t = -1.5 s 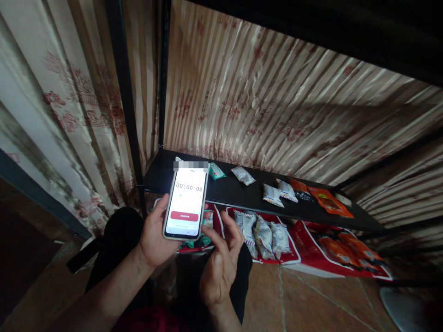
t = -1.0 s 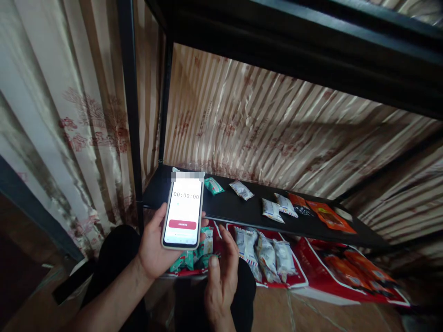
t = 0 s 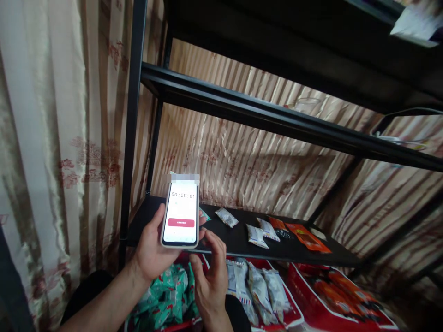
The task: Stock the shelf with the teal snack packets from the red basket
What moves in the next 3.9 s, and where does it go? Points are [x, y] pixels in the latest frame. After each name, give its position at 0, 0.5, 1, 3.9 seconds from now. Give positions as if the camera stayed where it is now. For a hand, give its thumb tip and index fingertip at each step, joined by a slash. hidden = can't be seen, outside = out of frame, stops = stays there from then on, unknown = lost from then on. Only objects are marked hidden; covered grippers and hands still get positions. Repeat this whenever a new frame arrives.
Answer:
smartphone: [181, 212] [194, 193] [212, 147] hidden
left hand: [169, 206]/[190, 203] [179, 185]/[205, 185] [193, 138]/[224, 140] unknown
right hand: [195, 255]/[205, 236] [209, 232]/[220, 215] [227, 185]/[239, 172] [230, 111]/[217, 110]

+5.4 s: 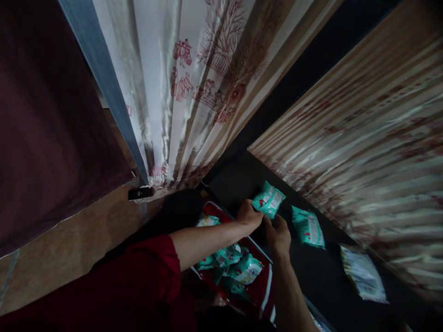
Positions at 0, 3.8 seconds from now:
teal snack packet: [268, 200] [270, 325]
left hand: [262, 213]/[255, 204] [265, 309]/[260, 304]
right hand: [265, 215]/[273, 215] outside/[257, 322]

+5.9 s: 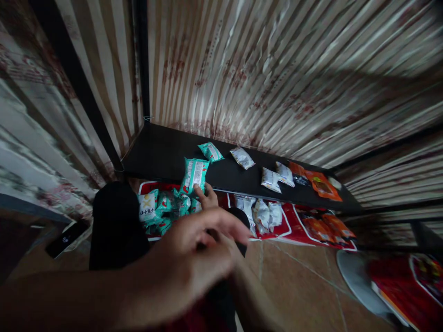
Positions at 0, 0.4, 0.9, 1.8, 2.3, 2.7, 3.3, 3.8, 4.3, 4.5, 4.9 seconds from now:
teal snack packet: [195, 176] [189, 176] [179, 184] [174, 189] [175, 189] [172, 179] [171, 158] [171, 144] [167, 130] [163, 127] [159, 121]
left hand: [201, 256]/[205, 239] [170, 191]/[176, 191] [161, 181]/[171, 183] [163, 181]/[168, 181] [168, 187]/[169, 185] [168, 182]/[165, 179] [168, 165]/[163, 161] [167, 150]/[163, 148] [162, 138]/[158, 136] [158, 134]/[154, 132] [156, 131]/[151, 126]
right hand: [196, 185]/[197, 182] [192, 187]/[195, 178] [188, 194]/[189, 184] [190, 194]/[183, 185] [191, 191]/[182, 183] [189, 181]/[192, 167] [175, 171]/[173, 169] [172, 155]/[172, 155] [168, 142]/[167, 141] [165, 139]/[164, 138] [162, 134]/[161, 134]

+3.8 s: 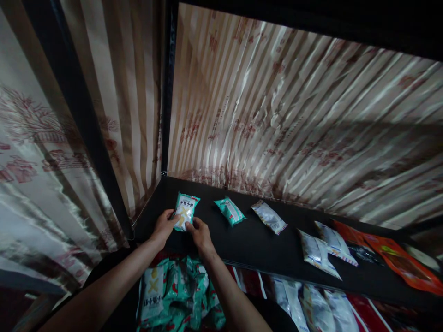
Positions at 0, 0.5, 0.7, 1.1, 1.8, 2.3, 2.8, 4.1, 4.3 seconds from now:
teal snack packet: [185, 211] [181, 192] [178, 188] [174, 182] [171, 177] [170, 176] [170, 177] [168, 181] [168, 181]
teal snack packet: [230, 211] [230, 211] [230, 211] [230, 211] [230, 211] [230, 211] [230, 211] [212, 223] [208, 228]
left hand: [180, 215]/[176, 211] [176, 197]/[173, 194] [172, 192]/[169, 189] [171, 190]/[167, 184] [169, 188]/[169, 181] [169, 187]/[166, 181] [172, 187]/[170, 182] [207, 232]/[205, 224] [205, 236]/[202, 228]
right hand: [186, 223]/[185, 220] [182, 203]/[181, 201] [179, 198]/[178, 196] [176, 191]/[175, 191] [174, 186]/[173, 184] [172, 186]/[175, 180] [173, 188]/[177, 181] [219, 223]/[223, 221] [215, 230]/[219, 228]

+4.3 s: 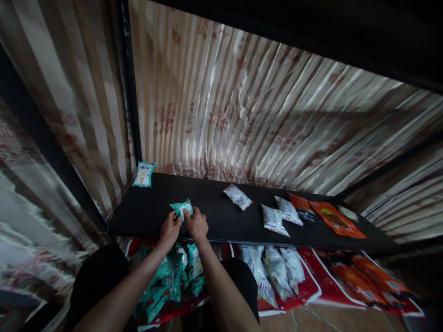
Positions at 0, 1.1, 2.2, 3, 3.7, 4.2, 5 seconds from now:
teal snack packet: [182, 211] [171, 233] [166, 236] [164, 229] [157, 225] [148, 223] [148, 211]
left hand: [179, 217]/[176, 212] [168, 229]/[162, 224] [157, 226]/[158, 227] [152, 226]/[157, 226] [157, 225]/[157, 225] [148, 218]/[148, 219] [145, 205]/[146, 206]
right hand: [187, 211]/[192, 209] [177, 234]/[179, 228] [171, 244]/[174, 235] [163, 242]/[169, 228] [151, 252]/[154, 229] [156, 234]/[165, 223] [146, 220]/[149, 217]

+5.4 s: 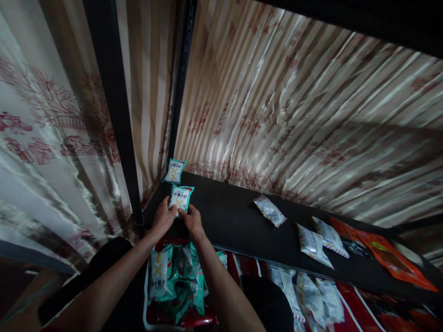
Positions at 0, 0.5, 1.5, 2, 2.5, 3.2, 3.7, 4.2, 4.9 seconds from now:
teal snack packet: [180, 200] [178, 189] [173, 179] stops
left hand: [174, 205]/[169, 197] [173, 207]/[170, 194] [169, 200]/[168, 188] [169, 199]/[168, 187] [169, 198]/[169, 186] [171, 199]/[169, 187] [178, 216]/[186, 210] [192, 278]/[198, 267] [186, 286]/[195, 279]
right hand: [179, 209]/[180, 207] [177, 196]/[178, 195] [173, 187]/[176, 181] [173, 186]/[178, 179] [174, 184]/[179, 179] [176, 188]/[183, 183] [191, 214]/[191, 205] [209, 262]/[204, 253] [204, 280]/[203, 271]

